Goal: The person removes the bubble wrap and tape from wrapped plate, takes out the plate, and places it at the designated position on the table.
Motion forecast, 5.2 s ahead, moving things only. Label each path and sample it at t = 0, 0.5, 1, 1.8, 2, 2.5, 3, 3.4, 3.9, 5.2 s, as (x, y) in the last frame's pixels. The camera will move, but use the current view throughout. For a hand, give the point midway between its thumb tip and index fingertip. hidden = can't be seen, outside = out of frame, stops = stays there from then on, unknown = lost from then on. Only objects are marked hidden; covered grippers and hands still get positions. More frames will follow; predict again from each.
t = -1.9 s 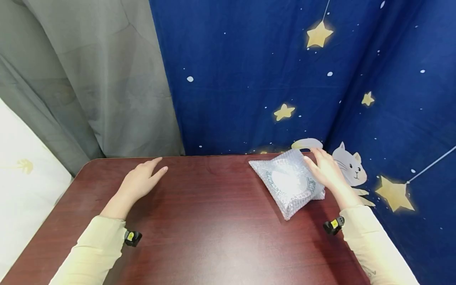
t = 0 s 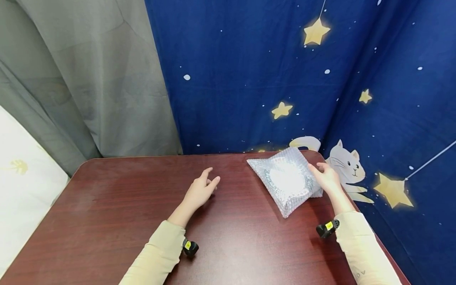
left hand: (212, 172) (225, 175) (236, 178) (248, 182) (250, 182) (256, 182) (261, 184) (263, 183) stops

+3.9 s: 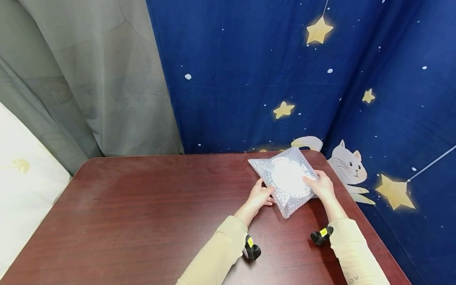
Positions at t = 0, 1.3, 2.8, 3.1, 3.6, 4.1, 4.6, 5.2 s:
white plate with green lettered rim: (289, 177) (289, 175) (284, 174) (280, 175) (273, 177) (265, 179) (255, 183) (241, 188)
clear bubble wrap sheet: (287, 180) (287, 179) (283, 177) (280, 178) (273, 180) (265, 182) (255, 186) (240, 192)
left hand: (266, 183) (267, 183) (259, 178) (255, 178) (247, 180) (238, 181) (228, 184) (212, 188)

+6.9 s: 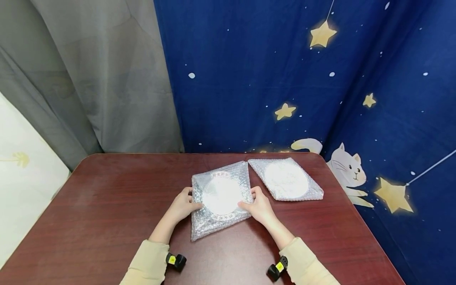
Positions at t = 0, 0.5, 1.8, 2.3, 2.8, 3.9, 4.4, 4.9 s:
right hand: (241, 199) (240, 199) (226, 195) (221, 200) (219, 204) (222, 206) stops

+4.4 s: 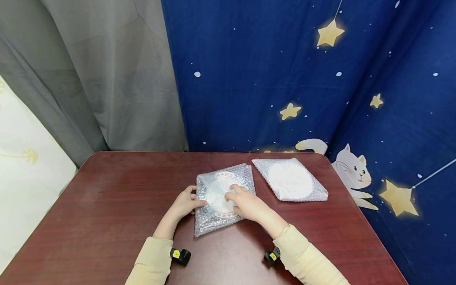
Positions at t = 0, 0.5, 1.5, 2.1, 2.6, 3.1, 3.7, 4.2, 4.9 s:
left hand: (198, 194) (198, 195) (198, 194) (197, 193) (199, 189) (200, 186) (201, 185) (205, 192) (202, 197)
right hand: (227, 205) (228, 204) (232, 201) (234, 201) (233, 201) (231, 200) (238, 200) (243, 197) (249, 192)

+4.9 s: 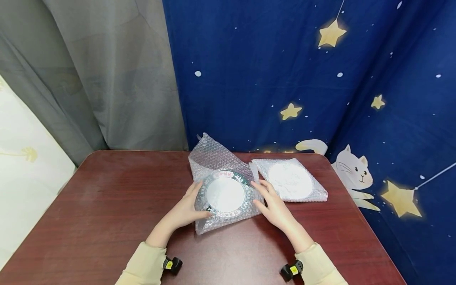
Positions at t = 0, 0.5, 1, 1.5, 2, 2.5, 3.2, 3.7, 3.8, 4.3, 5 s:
left hand: (202, 197) (197, 196) (190, 195) (184, 193) (175, 194) (169, 196) (155, 194) (161, 200) (162, 201) (169, 204) (187, 203)
right hand: (249, 192) (257, 188) (265, 186) (270, 184) (270, 190) (269, 196) (271, 197) (267, 202) (266, 203) (263, 207) (262, 209)

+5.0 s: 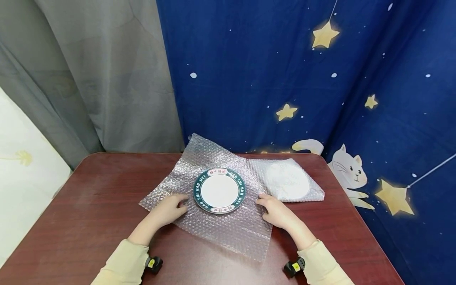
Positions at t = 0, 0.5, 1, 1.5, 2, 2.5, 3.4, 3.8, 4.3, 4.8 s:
white plate with green lettered rim: (219, 191) (219, 191) (220, 191) (219, 191) (219, 191) (217, 191) (210, 185) (206, 183) (198, 179) (188, 174)
left hand: (183, 202) (191, 195) (193, 195) (193, 195) (192, 195) (192, 195) (184, 191) (179, 189) (170, 185) (162, 183)

